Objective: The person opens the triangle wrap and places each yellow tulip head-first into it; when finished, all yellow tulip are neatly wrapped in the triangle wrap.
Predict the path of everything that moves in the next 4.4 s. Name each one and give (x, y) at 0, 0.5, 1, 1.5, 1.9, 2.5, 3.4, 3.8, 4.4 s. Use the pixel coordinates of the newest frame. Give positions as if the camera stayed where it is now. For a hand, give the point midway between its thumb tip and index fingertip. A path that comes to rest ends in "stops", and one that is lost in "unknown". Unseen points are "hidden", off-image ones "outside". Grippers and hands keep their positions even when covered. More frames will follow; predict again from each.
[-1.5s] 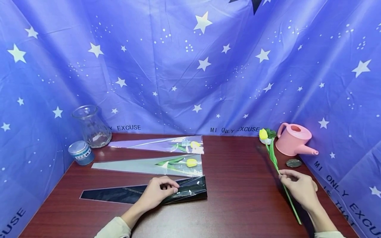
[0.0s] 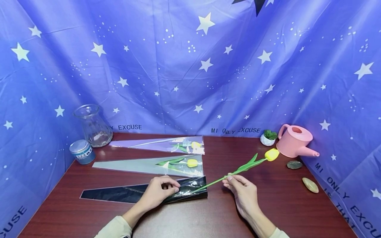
yellow tulip with green stem: (236, 173) (225, 178) (219, 180) (214, 187) (213, 186) (212, 186) (197, 189) (188, 190) (188, 189)
right hand: (231, 177) (217, 183) (212, 185) (227, 179) (249, 175) (243, 184) (223, 190) (213, 191) (224, 188)

